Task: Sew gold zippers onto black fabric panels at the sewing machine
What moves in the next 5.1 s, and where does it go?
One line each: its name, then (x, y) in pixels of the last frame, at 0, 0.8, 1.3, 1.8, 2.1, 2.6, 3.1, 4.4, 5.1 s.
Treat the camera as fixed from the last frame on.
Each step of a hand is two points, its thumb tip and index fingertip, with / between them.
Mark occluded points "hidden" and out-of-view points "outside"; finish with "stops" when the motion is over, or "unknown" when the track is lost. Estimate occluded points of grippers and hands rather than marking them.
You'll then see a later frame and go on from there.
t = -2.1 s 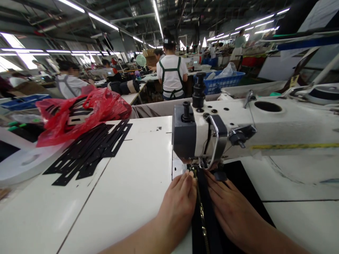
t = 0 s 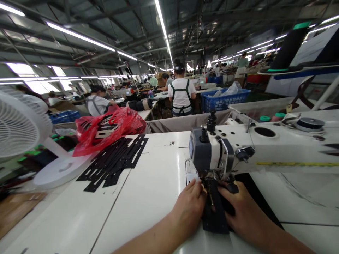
black fabric panel with gold zipper: (225, 198) (227, 203) (229, 198) (228, 190) (226, 183) (227, 182) (225, 178) stops
left hand: (206, 199)/(211, 192) (209, 204)/(213, 200) (211, 223)/(214, 215) (209, 204)/(211, 202) (207, 198)/(210, 195) (208, 201)/(210, 199) (205, 193)/(206, 191) (203, 191)/(203, 192) (202, 191)/(204, 192)
right hand: (219, 203)/(211, 189) (216, 179)/(216, 187) (235, 227)/(216, 213) (229, 208)/(216, 202) (228, 198)/(213, 194) (226, 197)/(216, 198) (224, 188)/(216, 191) stops

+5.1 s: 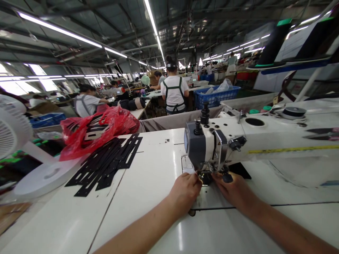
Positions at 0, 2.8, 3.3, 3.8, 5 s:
black fabric panel with gold zipper: (220, 169) (253, 212) (257, 214) (246, 210) (246, 194)
left hand: (199, 185)/(200, 186) (256, 250)/(260, 223) (254, 248)/(263, 223) (201, 193)/(204, 189) (203, 185)/(204, 185)

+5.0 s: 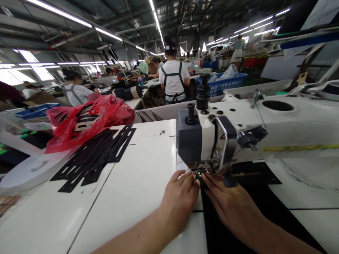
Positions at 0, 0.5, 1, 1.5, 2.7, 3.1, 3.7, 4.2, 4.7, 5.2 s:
black fabric panel with gold zipper: (252, 198) (244, 195) (245, 194) (248, 192) (244, 231) (233, 226) (235, 229) (238, 219) (240, 216) (231, 219)
left hand: (199, 185)/(201, 183) (201, 181)/(200, 181) (196, 179)/(199, 182) (196, 180)/(199, 182) (211, 227)/(225, 218) (207, 192)/(211, 193) (192, 215)/(198, 219) (198, 196)/(198, 200) (198, 197)/(200, 198) (200, 200)/(203, 189)
right hand: (212, 187)/(201, 176) (211, 184)/(200, 174) (210, 182)/(200, 172) (211, 182)/(201, 173) (267, 233)/(237, 204) outside unknown

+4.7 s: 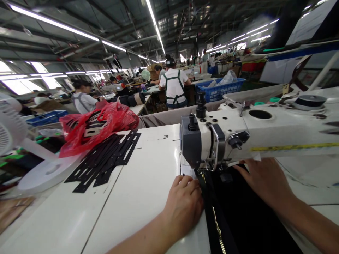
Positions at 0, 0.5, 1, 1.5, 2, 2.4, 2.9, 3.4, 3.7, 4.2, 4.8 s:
black fabric panel with gold zipper: (238, 212) (230, 213) (229, 219) (228, 209) (231, 212) (230, 208) (228, 202) (222, 188) (220, 183) (219, 182) (219, 185)
left hand: (200, 195)/(202, 196) (202, 197)/(205, 188) (202, 198)/(206, 193) (203, 193)/(207, 189) (199, 200)/(209, 188) (203, 209)/(207, 200) (203, 199)/(206, 193) (201, 189)/(205, 187) (199, 181)/(202, 183) (205, 197)/(206, 192) (202, 200)/(208, 193)
right hand: (234, 166)/(236, 167) (216, 188)/(207, 178) (215, 189)/(205, 178) (215, 185)/(203, 178) (214, 206)/(208, 202) (217, 215)/(208, 192) (215, 205)/(207, 185) (210, 187)/(202, 175) (208, 178)/(201, 172) (209, 178)/(212, 180) (210, 170)/(214, 176)

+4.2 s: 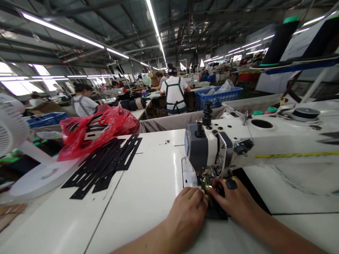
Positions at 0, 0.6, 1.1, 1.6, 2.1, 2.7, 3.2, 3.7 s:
black fabric panel with gold zipper: (222, 189) (222, 193) (222, 189) (227, 189) (226, 182) (223, 181) (220, 178) (220, 177)
left hand: (209, 205)/(210, 199) (206, 208)/(211, 201) (207, 205)/(202, 193) (208, 210)/(212, 207) (207, 195)/(207, 197) (202, 198)/(206, 196) (202, 191)/(203, 189) (202, 188)/(202, 188)
right hand: (211, 185)/(215, 187) (212, 176)/(216, 182) (217, 188)/(217, 196) (230, 217)/(212, 204) (222, 199)/(208, 192) (226, 200)/(210, 191) (223, 189)/(209, 185) (222, 187)/(208, 183)

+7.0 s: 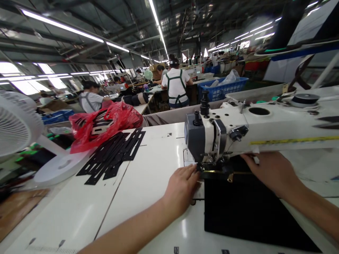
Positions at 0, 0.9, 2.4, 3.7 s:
black fabric panel with gold zipper: (241, 190) (242, 189) (241, 187) (251, 218)
left hand: (201, 183)/(203, 178) (202, 178)/(204, 178) (202, 173)/(203, 175) (203, 209)/(200, 198)

